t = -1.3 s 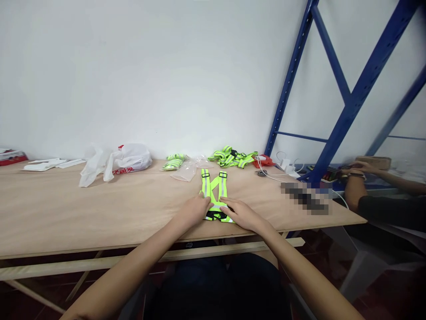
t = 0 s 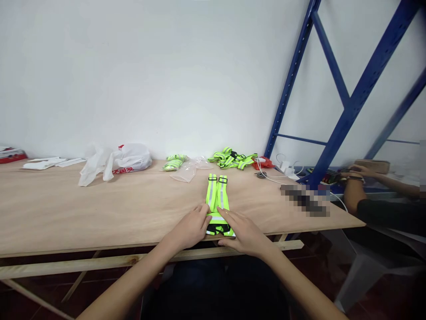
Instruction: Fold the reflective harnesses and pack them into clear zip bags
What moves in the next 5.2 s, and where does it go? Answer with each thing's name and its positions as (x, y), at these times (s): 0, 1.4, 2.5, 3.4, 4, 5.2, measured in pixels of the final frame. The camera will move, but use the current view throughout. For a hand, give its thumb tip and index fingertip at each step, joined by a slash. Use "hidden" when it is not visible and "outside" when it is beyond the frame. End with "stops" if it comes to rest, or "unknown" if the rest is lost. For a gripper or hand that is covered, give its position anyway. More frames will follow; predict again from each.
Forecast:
neon yellow reflective harness: (217, 209) (216, 209) (213, 201) (218, 209) (218, 206) (220, 224)
left hand: (209, 216)/(211, 216) (213, 241)/(216, 227) (206, 203)/(208, 204) (214, 224)/(216, 215) (215, 202)/(211, 202) (216, 237)/(217, 227)
right hand: (219, 243)/(215, 209) (225, 237)/(217, 221) (222, 205)/(219, 204) (231, 224)/(224, 214) (225, 205)/(222, 200) (231, 236)/(224, 227)

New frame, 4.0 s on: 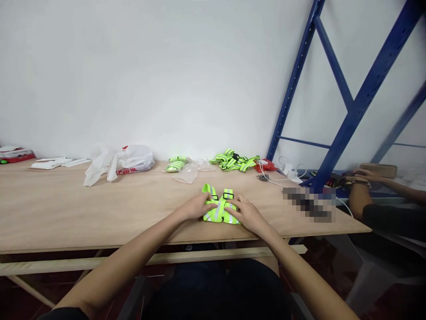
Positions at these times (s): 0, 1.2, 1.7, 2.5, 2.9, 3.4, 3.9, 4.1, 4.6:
neon yellow reflective harness: (220, 208) (222, 226) (223, 216) (224, 215) (224, 216) (224, 221) (221, 222) stops
left hand: (217, 204)/(212, 204) (217, 239)/(219, 229) (217, 205)/(214, 211) (214, 201)/(211, 201) (214, 204)/(218, 204) (216, 208)/(225, 204) (214, 209)/(219, 200) (214, 200)/(217, 196) (212, 194)/(213, 193)
right hand: (227, 207)/(224, 202) (233, 238)/(226, 229) (228, 214)/(225, 210) (228, 207)/(226, 209) (228, 207)/(222, 206) (225, 210)/(219, 209) (217, 215)/(211, 203) (210, 226)/(210, 204) (209, 231)/(207, 211)

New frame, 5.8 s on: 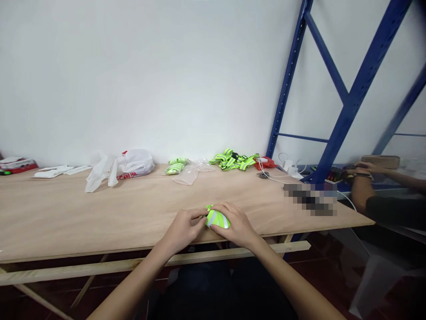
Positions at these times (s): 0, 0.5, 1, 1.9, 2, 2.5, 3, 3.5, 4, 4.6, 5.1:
neon yellow reflective harness: (218, 219) (217, 220) (217, 219) (242, 213) (241, 213) (242, 215) (243, 217) (238, 219) (237, 216) (239, 220) (234, 216)
clear zip bag: (186, 176) (186, 176) (186, 176) (204, 200) (204, 202) (203, 207) (212, 210) stops
left hand: (206, 219)/(214, 214) (209, 224)/(215, 214) (181, 186)/(184, 183) (205, 210)/(212, 186) (204, 216)/(214, 189) (210, 223)/(220, 195) (229, 233)/(238, 198) (235, 234)/(243, 199) (236, 231)/(242, 204) (233, 234)/(241, 206) (236, 236)/(245, 205)
right hand: (212, 225)/(209, 210) (214, 228)/(209, 210) (215, 227)/(210, 209) (239, 218)/(236, 204) (239, 218)/(236, 204) (240, 220)/(235, 206) (239, 223)/(234, 207) (236, 226)/(230, 209) (236, 225)/(239, 208) (245, 227)/(237, 210) (235, 222)/(238, 208)

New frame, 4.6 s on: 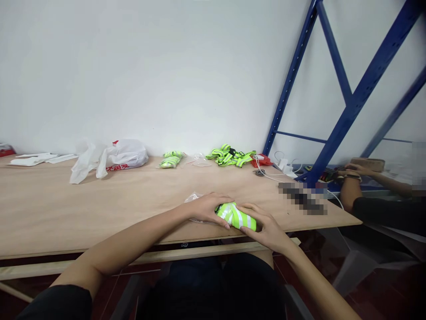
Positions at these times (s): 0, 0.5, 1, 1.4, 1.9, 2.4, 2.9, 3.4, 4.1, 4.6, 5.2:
neon yellow reflective harness: (236, 217) (230, 213) (226, 213) (218, 211) (217, 211) (208, 207) (204, 204) (203, 202) stops
left hand: (229, 231)/(238, 203) (232, 234)/(243, 202) (229, 235)/(236, 197) (231, 237)/(240, 200) (223, 235)/(232, 205) (228, 240)/(237, 204) (230, 241)/(240, 205) (230, 241)/(239, 208) (231, 214)/(235, 206) stops
right hand: (242, 224)/(234, 207) (231, 219)/(235, 204) (234, 222)/(234, 206) (227, 220)/(225, 208) (229, 223)/(228, 222) (233, 235)/(218, 218) (229, 237)/(215, 216) (225, 237)/(209, 211) (241, 226)/(234, 216) (234, 236)/(226, 232) (235, 227)/(226, 221)

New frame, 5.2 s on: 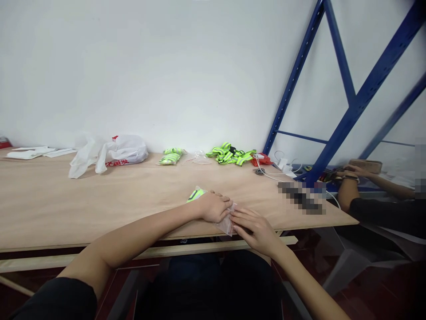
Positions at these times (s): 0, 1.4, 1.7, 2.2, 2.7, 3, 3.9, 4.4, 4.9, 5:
left hand: (231, 213)/(234, 207) (230, 212)/(232, 207) (231, 212)/(232, 207) (230, 212)/(232, 208) (230, 213)/(232, 207) (230, 214)/(233, 207) (229, 214)/(231, 208) (229, 214)/(234, 205) (227, 207)/(231, 197) (227, 206)/(230, 196)
right hand: (235, 226)/(227, 219) (235, 230)/(227, 224) (235, 230)/(227, 223) (235, 230)/(228, 225) (235, 225)/(229, 218) (232, 223)/(228, 208) (235, 222)/(230, 214) (234, 221)/(229, 212) (235, 230)/(227, 225) (234, 232)/(226, 225)

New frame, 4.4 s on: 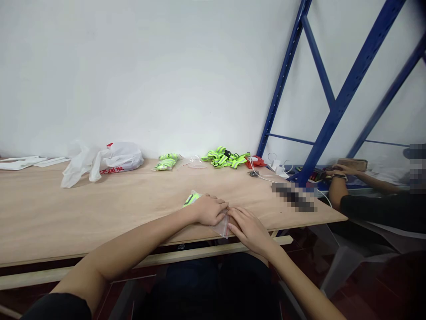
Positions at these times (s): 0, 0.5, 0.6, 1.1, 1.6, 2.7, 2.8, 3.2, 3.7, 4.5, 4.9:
neon yellow reflective harness: (198, 203) (196, 202) (196, 201) (195, 201) (202, 198) (178, 190) (174, 183) (173, 160) (166, 160) stops
clear zip bag: (208, 212) (206, 208) (206, 208) (205, 206) (205, 202) (176, 195) (172, 187) (172, 162) (165, 162) stops
clear zip bag: hidden hidden hidden hidden hidden (192, 163) (192, 163) (192, 163) (192, 163) (198, 162) (197, 183)
left hand: (225, 216)/(229, 208) (223, 210)/(227, 200) (222, 209)/(226, 199) (222, 209)/(225, 200) (209, 209)/(216, 192) (175, 200)/(182, 179) (173, 190)/(180, 170) (173, 160)/(176, 150) (190, 173)/(189, 171) (194, 162)/(197, 154) (194, 194)/(194, 192)
right hand: (229, 224)/(224, 214) (230, 232)/(223, 227) (229, 234)/(222, 227) (228, 235)/(219, 230) (229, 236)/(220, 225) (229, 235)/(221, 227) (229, 235)/(221, 227) (228, 235)/(221, 227) (229, 235)/(220, 227) (228, 230)/(222, 223) (220, 186)/(222, 184)

